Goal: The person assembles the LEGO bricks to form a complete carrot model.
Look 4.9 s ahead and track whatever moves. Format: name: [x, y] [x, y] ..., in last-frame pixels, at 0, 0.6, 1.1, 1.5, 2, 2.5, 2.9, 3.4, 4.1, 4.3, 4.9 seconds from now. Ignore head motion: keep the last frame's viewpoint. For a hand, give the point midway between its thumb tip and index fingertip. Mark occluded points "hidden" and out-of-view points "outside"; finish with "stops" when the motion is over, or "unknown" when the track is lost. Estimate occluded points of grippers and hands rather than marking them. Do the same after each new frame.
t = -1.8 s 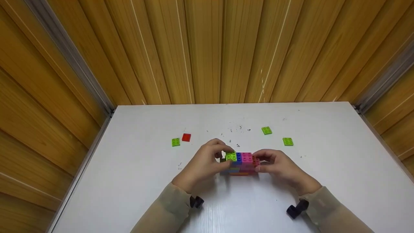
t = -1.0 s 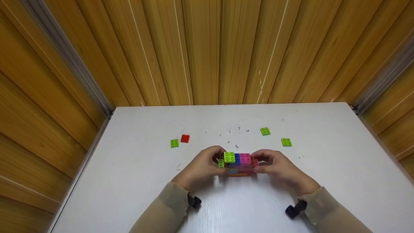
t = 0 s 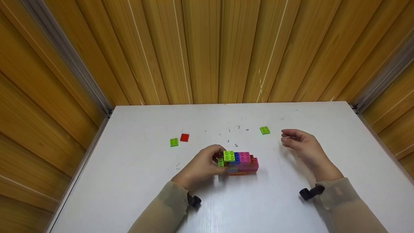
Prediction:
lime green square LEGO plate: [286, 141] [286, 141] [286, 141] [286, 145] [285, 144] [283, 144] [277, 144] [266, 146] [254, 153] [252, 154] [250, 154]
right hand: [285, 138] [293, 138] [290, 144] [290, 148] [289, 147] [286, 145] [279, 146] [269, 150] [257, 158] [255, 159] [252, 160]

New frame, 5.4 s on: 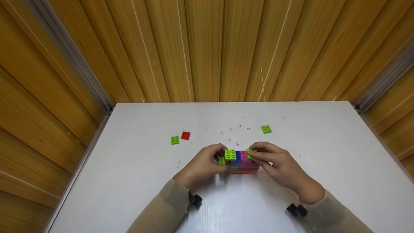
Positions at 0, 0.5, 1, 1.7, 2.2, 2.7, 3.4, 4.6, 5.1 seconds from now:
left hand: [233, 165] [233, 164] [233, 165] [233, 165] [233, 165] [226, 160] [190, 140] [178, 143] [182, 140]

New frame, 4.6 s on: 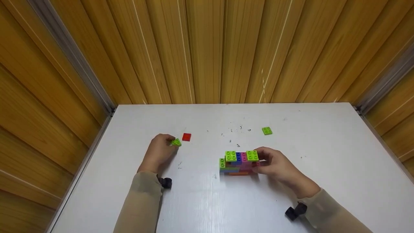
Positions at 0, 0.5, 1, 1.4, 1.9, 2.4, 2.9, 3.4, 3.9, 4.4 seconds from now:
lime green square LEGO plate: [176, 142] [179, 138] [189, 135] [197, 136] [206, 138] [219, 137] [230, 137] [235, 140] [240, 148] [241, 153]
left hand: [179, 145] [182, 142] [193, 139] [201, 139] [211, 142] [223, 141] [234, 141] [238, 146] [244, 152] [245, 157]

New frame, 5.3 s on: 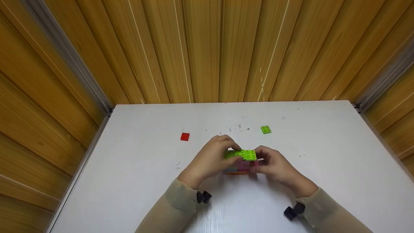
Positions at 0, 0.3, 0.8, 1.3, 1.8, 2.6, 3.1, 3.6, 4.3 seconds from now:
red square LEGO plate: [185, 137] [185, 137] [185, 137] [185, 137] [185, 137] [185, 137] [185, 137] [184, 138] [193, 137]
left hand: [245, 158] [244, 158] [245, 159] [244, 159] [240, 153] [195, 130] [188, 137] [189, 141] [198, 141]

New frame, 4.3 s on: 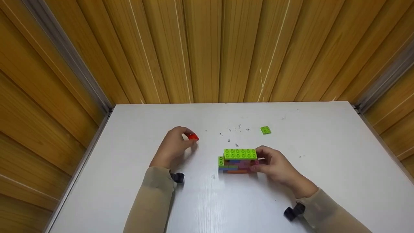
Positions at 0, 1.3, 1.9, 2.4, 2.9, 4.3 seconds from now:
red square LEGO plate: [193, 137] [220, 147] [224, 151] stops
left hand: [198, 141] [226, 151] [230, 155] [230, 156] [230, 157] [231, 165]

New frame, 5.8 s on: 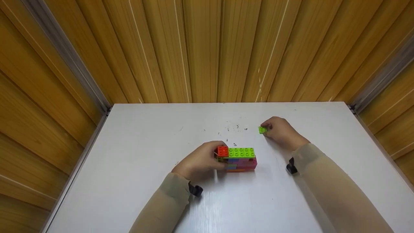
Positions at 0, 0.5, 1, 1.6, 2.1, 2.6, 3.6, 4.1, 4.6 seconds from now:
lime green square LEGO plate: [263, 129] [263, 133] [263, 136] [263, 144] [259, 150] [256, 151] stops
right hand: [266, 132] [266, 135] [266, 139] [266, 148] [261, 153] [259, 155] [256, 154] stops

